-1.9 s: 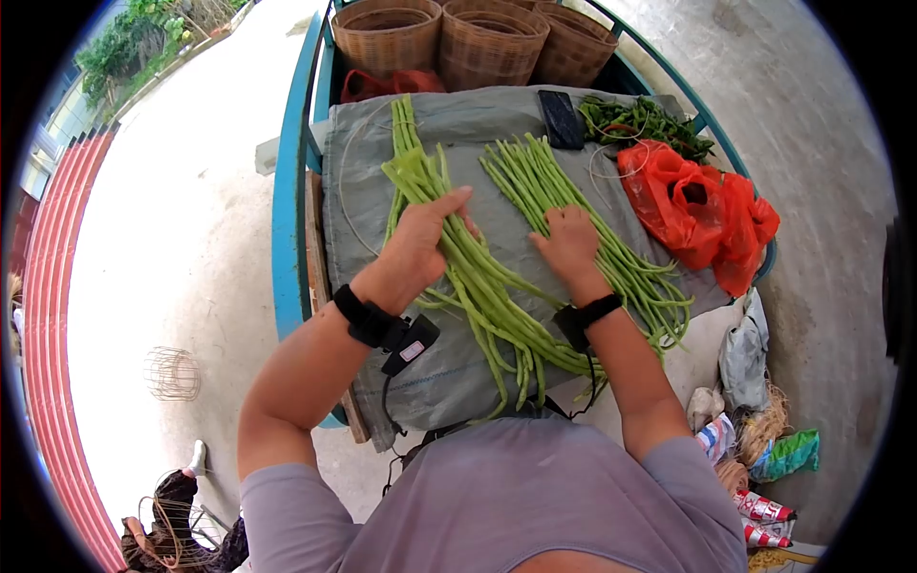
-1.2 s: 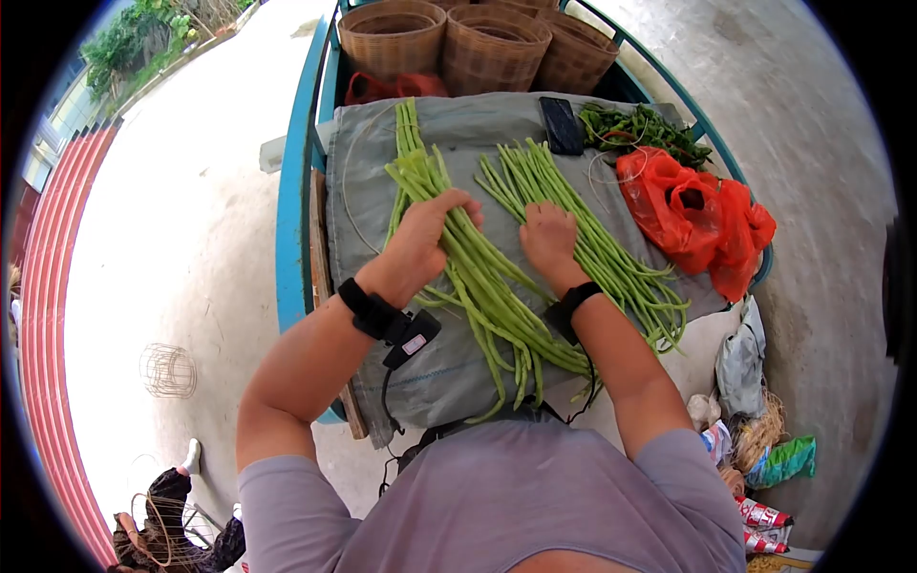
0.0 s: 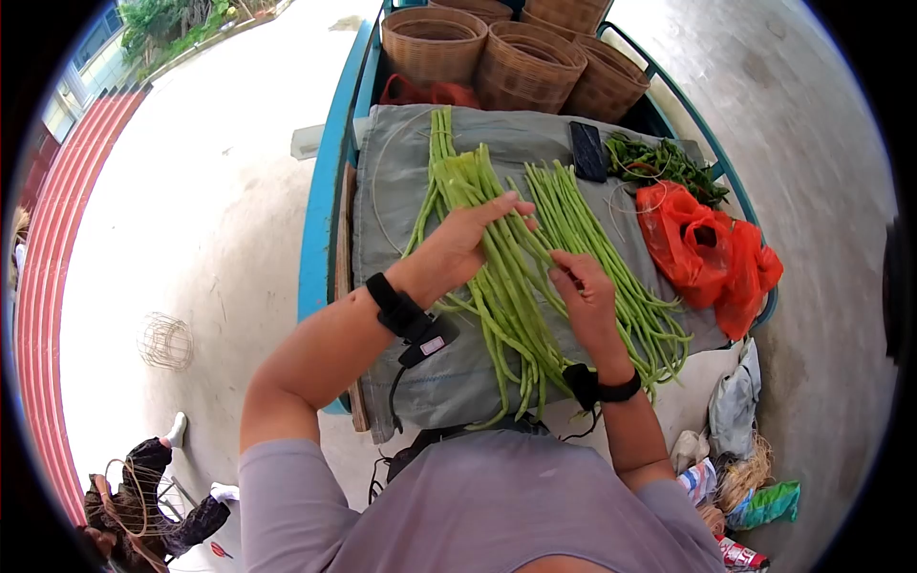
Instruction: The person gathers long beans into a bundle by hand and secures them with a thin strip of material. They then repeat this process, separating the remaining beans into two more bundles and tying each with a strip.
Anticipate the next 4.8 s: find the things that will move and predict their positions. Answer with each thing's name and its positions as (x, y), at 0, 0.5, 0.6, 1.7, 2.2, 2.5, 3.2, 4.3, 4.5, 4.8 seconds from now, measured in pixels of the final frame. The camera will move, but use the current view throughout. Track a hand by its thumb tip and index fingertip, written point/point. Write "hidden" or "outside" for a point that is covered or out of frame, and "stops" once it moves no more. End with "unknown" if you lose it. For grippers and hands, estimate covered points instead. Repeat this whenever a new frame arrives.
thin pale tying strip: (643, 211) (643, 211) (643, 211) (568, 216) (487, 217) (492, 260) (494, 262) (497, 277) stops
left hand: (511, 194)/(524, 205) (516, 210)/(512, 223) (515, 209)/(510, 224) (531, 209)/(543, 214) (523, 210)/(526, 219) (528, 215)/(523, 225) (521, 225)/(508, 239) (527, 233)/(509, 235) (522, 233)/(507, 238) (523, 233)/(519, 243)
right hand: (556, 273)/(554, 255) (565, 256)/(563, 245) (583, 241)/(585, 235) (598, 214)/(589, 202) (566, 272)/(561, 258) (463, 318)/(454, 306) (450, 309)/(444, 283) (434, 294)/(425, 280) (437, 304)/(428, 290) (437, 289)/(432, 274)

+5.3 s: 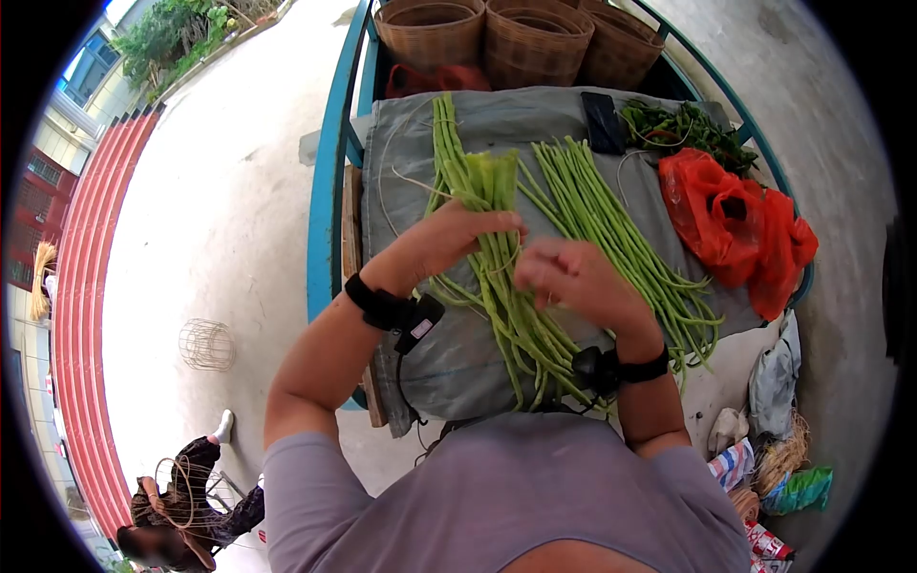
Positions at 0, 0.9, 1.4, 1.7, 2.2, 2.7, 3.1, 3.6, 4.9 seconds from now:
bundle of long green beans: (502, 284) (513, 284) (513, 285) (514, 283) (516, 281) (519, 282) (521, 280) (518, 283) (524, 301)
thin pale tying strip: (504, 265) (514, 259) (518, 257) (518, 255) (517, 256) (521, 251) (526, 253) (518, 260) (521, 272)
left hand: (514, 217)/(519, 216) (523, 229)/(531, 228) (525, 231)/(534, 229) (523, 225)/(530, 221) (523, 227)/(534, 231) (525, 223)/(536, 224) (528, 216)/(543, 220) (518, 225)/(537, 226) (528, 226)/(550, 244)
right hand: (528, 272)/(519, 281) (550, 208)/(549, 196) (548, 229)/(540, 207) (546, 241)/(541, 222) (550, 213)/(554, 215) (551, 202)/(551, 203) (545, 230)/(544, 217) (546, 254)/(538, 233) (542, 278)/(558, 261)

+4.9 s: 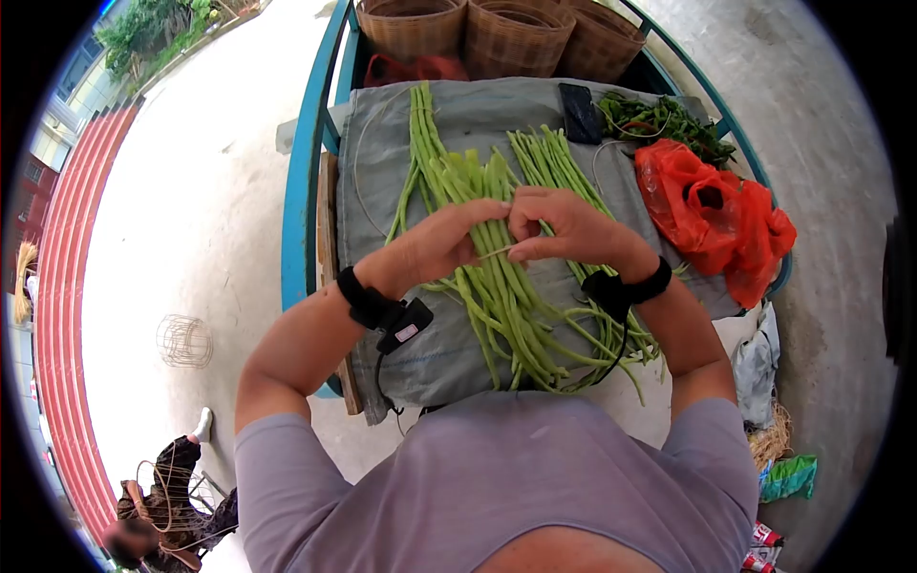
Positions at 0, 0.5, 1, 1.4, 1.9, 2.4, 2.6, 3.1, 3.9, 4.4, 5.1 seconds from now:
bundle of long green beans: (499, 281) (499, 282) (497, 273) (499, 274) (492, 271) (492, 265) (493, 260) (494, 258) (493, 259) (495, 262) (534, 197)
thin pale tying strip: (496, 252) (502, 257) (500, 240) (501, 235) (502, 241) (500, 244) (502, 244) (503, 242) (505, 232) (512, 232) (493, 124)
left hand: (502, 206)/(525, 224) (505, 209)/(522, 232) (500, 208)/(503, 214) (501, 209)/(503, 207) (502, 208)/(504, 208) (504, 208)/(517, 212) (506, 206)/(518, 211) (503, 204)/(513, 212) (496, 203)/(506, 212) (494, 207)/(499, 214) (478, 176)/(477, 179)
right hand: (516, 257)/(532, 240) (534, 254)/(536, 249) (513, 237)/(515, 236) (519, 219)/(524, 208) (524, 237)/(516, 221) (522, 248)/(517, 245) (522, 248)/(517, 247) (529, 254)/(528, 254) (551, 235)/(568, 251) (573, 230)/(563, 239) (528, 176)/(531, 140)

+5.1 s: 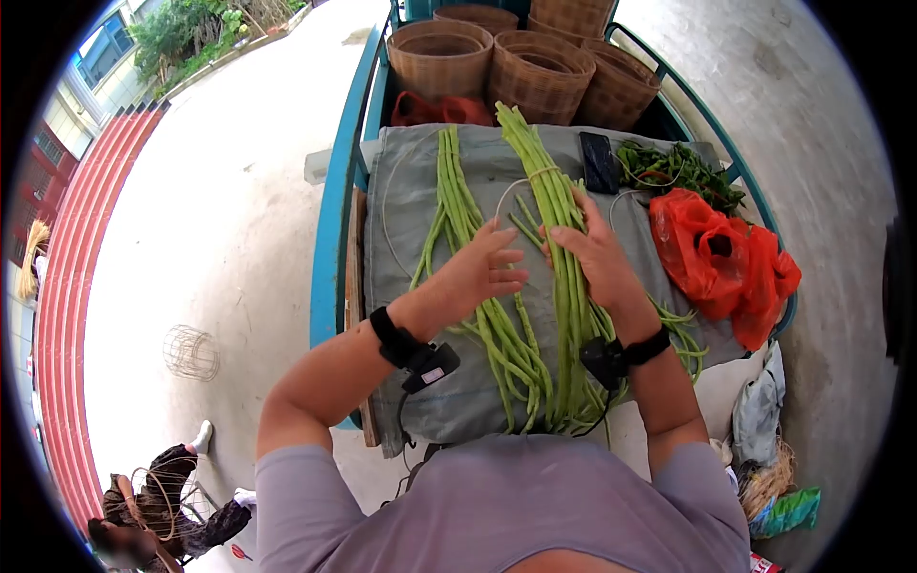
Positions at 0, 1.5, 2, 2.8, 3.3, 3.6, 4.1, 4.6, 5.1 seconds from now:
bundle of long green beans: (566, 258) (489, 262) (487, 267) (493, 272) (496, 271) (498, 281) stops
bundle of long green beans: hidden hidden hidden hidden hidden hidden hidden (526, 248) (496, 278)
thin pale tying strip: (524, 179) (471, 161) stops
left hand: (509, 229)/(504, 229) (486, 229)/(484, 227) (489, 232)/(491, 230) (495, 237)/(496, 234) (496, 240)/(498, 236) (478, 228)/(473, 219) (480, 226)/(473, 215) (497, 228)/(506, 236) (440, 188)/(461, 196)
right hand: (556, 232)/(558, 195) (474, 198)/(479, 166) (461, 188)/(463, 184) (475, 202)/(467, 192) (479, 190)/(473, 155) (551, 216)/(548, 211) (549, 247)/(551, 238) (527, 248)/(529, 231) (587, 295)/(595, 298)

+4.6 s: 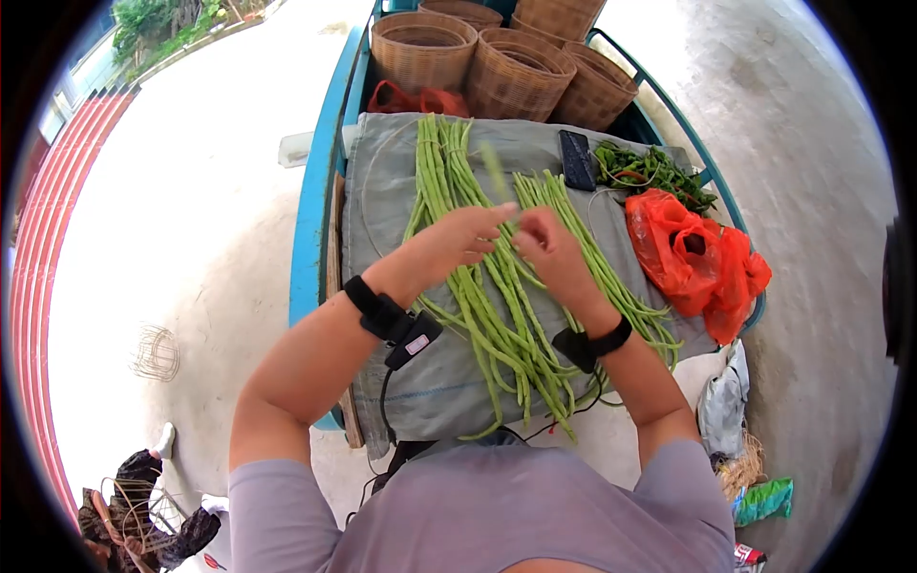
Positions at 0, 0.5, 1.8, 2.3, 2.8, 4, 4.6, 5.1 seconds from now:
bundle of long green beans: (519, 236) (489, 266) (484, 255) (500, 261) (504, 262) (513, 266) (509, 271) (505, 254)
left hand: (493, 214)/(499, 223) (434, 171)/(455, 181) (482, 180)/(496, 185) (481, 184)/(502, 189) (481, 189)/(506, 192) (507, 200)/(532, 203) (513, 207)/(524, 231) (407, 158)/(414, 171)
right hand: (519, 236)/(522, 220) (574, 286)/(581, 289) (559, 234)/(559, 228) (517, 265)/(514, 260) (517, 247)/(515, 242) (528, 243)/(515, 234) (501, 268)/(498, 250) (621, 331)/(624, 307)

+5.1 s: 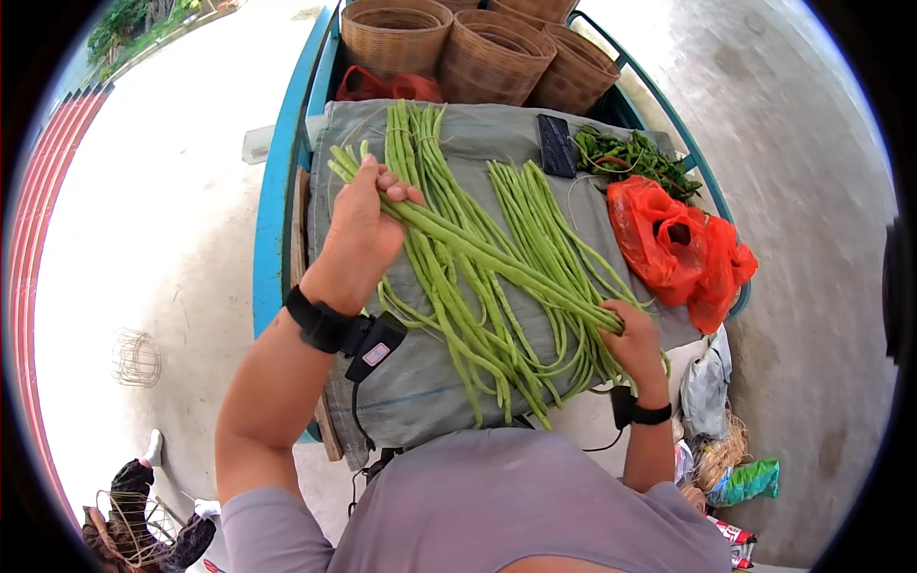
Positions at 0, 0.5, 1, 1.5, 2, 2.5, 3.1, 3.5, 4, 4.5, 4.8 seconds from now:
bundle of long green beans: (480, 254) (461, 287) (452, 287) (451, 279) (457, 274) (461, 268) (457, 287) (441, 281) (446, 285) (448, 283) (455, 275)
left hand: (370, 153)/(377, 167) (418, 172)/(425, 186) (435, 186)/(443, 199) (440, 183)/(456, 185) (441, 174)/(463, 173) (453, 179)/(475, 181) (447, 185)/(446, 210) (395, 159)/(392, 183) (428, 171)/(422, 182) (441, 175)/(447, 180) (441, 165)/(454, 168)
right hand: (603, 329)/(607, 304) (588, 236)/(597, 223) (583, 226)/(595, 220) (536, 251)/(547, 242) (490, 294)/(500, 283) (493, 244)/(507, 243) (471, 284)/(480, 268) (639, 335)/(643, 323) (551, 229)/(562, 228) (547, 223)/(546, 219) (497, 259)/(500, 248)

